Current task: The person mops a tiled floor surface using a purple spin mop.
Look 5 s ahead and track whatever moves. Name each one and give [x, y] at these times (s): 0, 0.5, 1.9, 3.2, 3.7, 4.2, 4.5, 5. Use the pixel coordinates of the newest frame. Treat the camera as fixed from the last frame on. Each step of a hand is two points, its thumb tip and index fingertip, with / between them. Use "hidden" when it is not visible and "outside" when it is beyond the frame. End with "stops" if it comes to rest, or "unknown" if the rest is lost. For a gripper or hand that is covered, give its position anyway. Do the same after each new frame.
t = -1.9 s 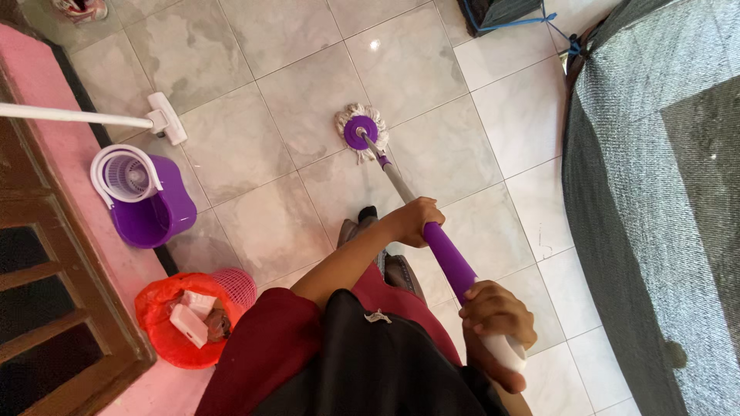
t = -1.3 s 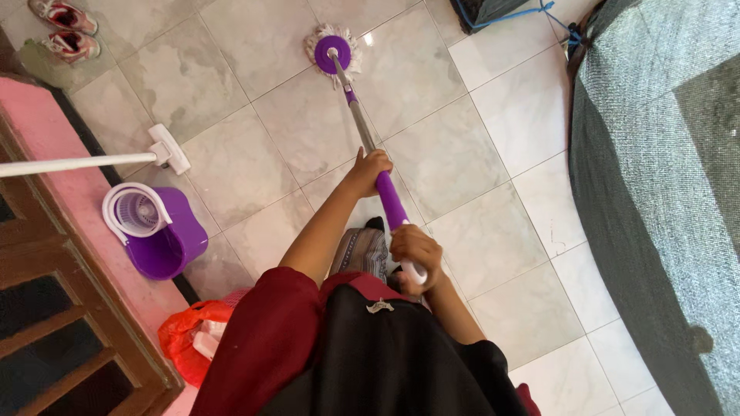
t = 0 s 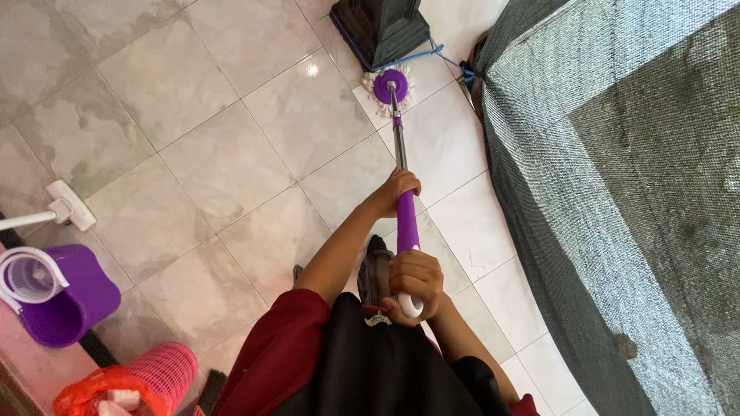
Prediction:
purple spin mop: [401, 156] [403, 234] [472, 167] [496, 331] [497, 186] [516, 180] [518, 271] [478, 407]
left hand: [414, 203]/[415, 197] [421, 273]/[413, 261] [475, 212]/[468, 200] [504, 336]/[492, 328] [492, 212]/[493, 210] [527, 203]/[526, 198] [550, 268]/[544, 262] [506, 361]/[493, 360]
right hand: [388, 294]/[399, 289] [400, 402]/[409, 400] [498, 292]/[505, 291] outside [546, 324]/[544, 313] [624, 310]/[604, 294] outside/[671, 390] outside

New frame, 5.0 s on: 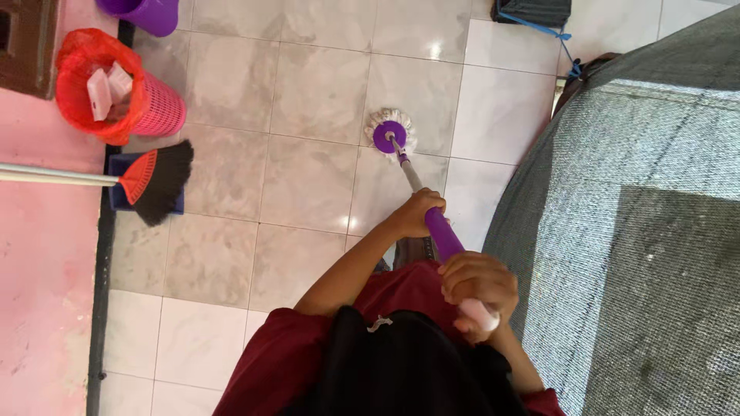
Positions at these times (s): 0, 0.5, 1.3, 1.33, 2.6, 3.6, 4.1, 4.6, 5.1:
purple spin mop: [414, 179] [410, 120] [400, 50] [399, 53] [435, 106] outside [420, 78] [326, 173] [254, 103]
left hand: [448, 223]/[437, 216] [447, 178]/[434, 173] [421, 108]/[420, 102] [423, 112]/[421, 106] [469, 171]/[453, 164] [486, 50]/[479, 34] [464, 127]/[459, 119] [394, 186]/[384, 179] [334, 130]/[317, 131]
right hand: [459, 324]/[454, 298] [446, 239]/[443, 224] [419, 142]/[426, 138] [421, 148]/[427, 144] [445, 214]/[450, 198] [487, 41]/[488, 42] [518, 146]/[500, 140] [434, 250]/[414, 227] [314, 168]/[314, 157]

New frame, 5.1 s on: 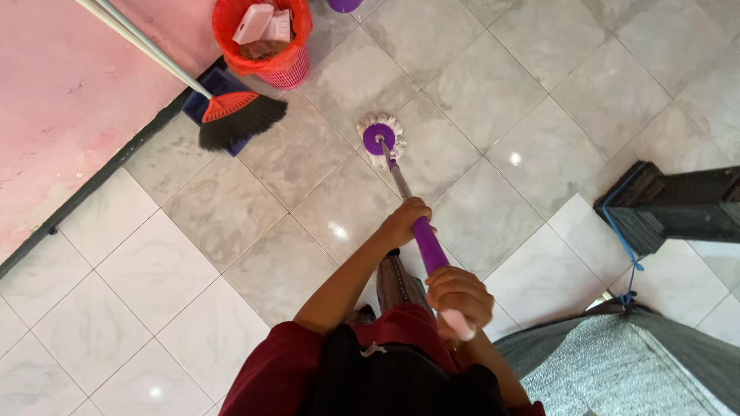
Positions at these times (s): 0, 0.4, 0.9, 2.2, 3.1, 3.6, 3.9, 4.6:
purple spin mop: [402, 186] [391, 119] [381, 61] [374, 148] [407, 13] [400, 25] [363, 99] [353, 145]
left hand: [434, 234]/[421, 225] [420, 177]/[409, 164] [415, 136]/[403, 123] [400, 224]/[392, 213] [403, 94]/[411, 82] [389, 106]/[393, 90] [356, 177]/[361, 162] [354, 224]/[350, 211]
right hand: [439, 330]/[435, 302] [411, 229]/[414, 214] [395, 139]/[399, 138] [343, 251]/[348, 252] [338, 42]/[349, 44] [318, 72]/[328, 70] [261, 174]/[272, 167] [253, 235]/[271, 232]

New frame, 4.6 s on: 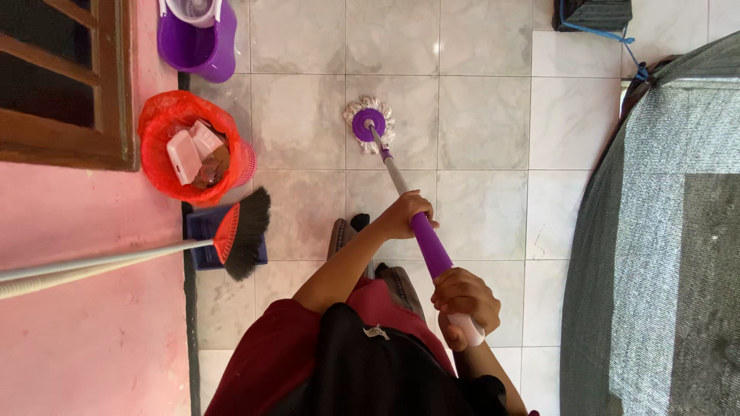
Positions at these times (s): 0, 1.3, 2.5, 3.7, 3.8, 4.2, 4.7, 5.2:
purple spin mop: [398, 179] [403, 203] [356, 185] [382, 354] [372, 335] [315, 241] [306, 261] outside
left hand: [438, 229]/[424, 223] [432, 249]/[424, 236] [366, 224]/[368, 214] [425, 364]/[426, 360] [416, 349]/[417, 345] [353, 261]/[351, 255] [337, 281]/[340, 269] outside
right hand: [450, 326]/[445, 307] [428, 349]/[429, 339] [344, 318]/[340, 303] outside outside [349, 361]/[351, 354] [335, 383]/[329, 385] outside

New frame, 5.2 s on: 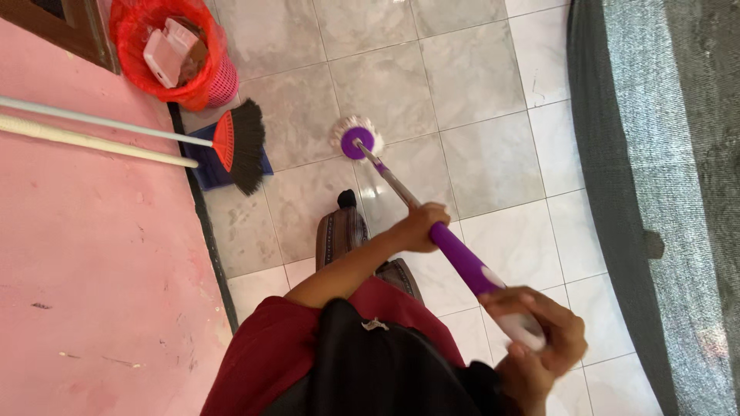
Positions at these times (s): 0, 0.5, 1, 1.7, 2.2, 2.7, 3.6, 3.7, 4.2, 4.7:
purple spin mop: [405, 194] [426, 206] [385, 89] [449, 180] [506, 260] [486, 126] [601, 95] [605, 69] [611, 18] [661, 137]
left hand: [448, 237]/[439, 229] [452, 267]/[451, 261] [399, 152]/[394, 143] [468, 239]/[458, 227] [517, 307]/[509, 295] [464, 180]/[470, 171] [565, 173]/[575, 165] [568, 145]/[576, 138] [574, 98]/[575, 78] [629, 211]/[627, 193]
right hand: [509, 315]/[521, 284] [579, 395]/[512, 355] [418, 210]/[396, 192] [545, 332]/[503, 313] outside [506, 252]/[491, 234] [738, 206]/[681, 189] [718, 175]/[669, 159] [684, 97]/[660, 97] outside

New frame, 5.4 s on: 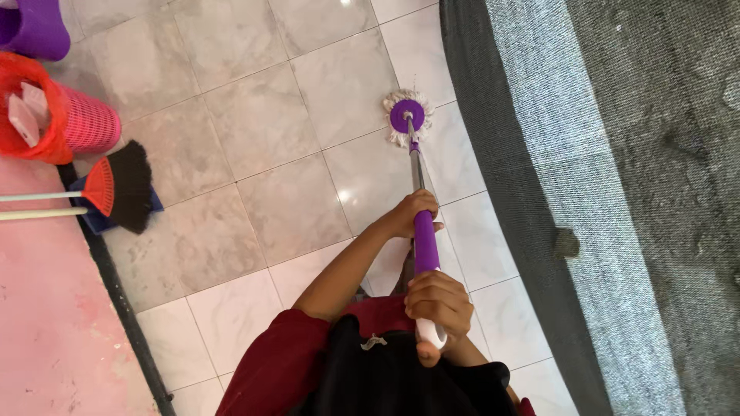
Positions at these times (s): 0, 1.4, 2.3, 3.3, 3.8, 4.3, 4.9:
purple spin mop: [417, 176] [480, 299] [516, 203] outside [306, 350] [267, 323] outside
left hand: [442, 229]/[428, 220] [505, 321]/[489, 309] [533, 232]/[526, 222] [456, 378]/[444, 377] [371, 319]/[358, 321] [339, 296]/[320, 297] [405, 396]/[393, 398]
right hand: [418, 348]/[412, 314] outside [620, 366]/[587, 332] outside outside outside outside

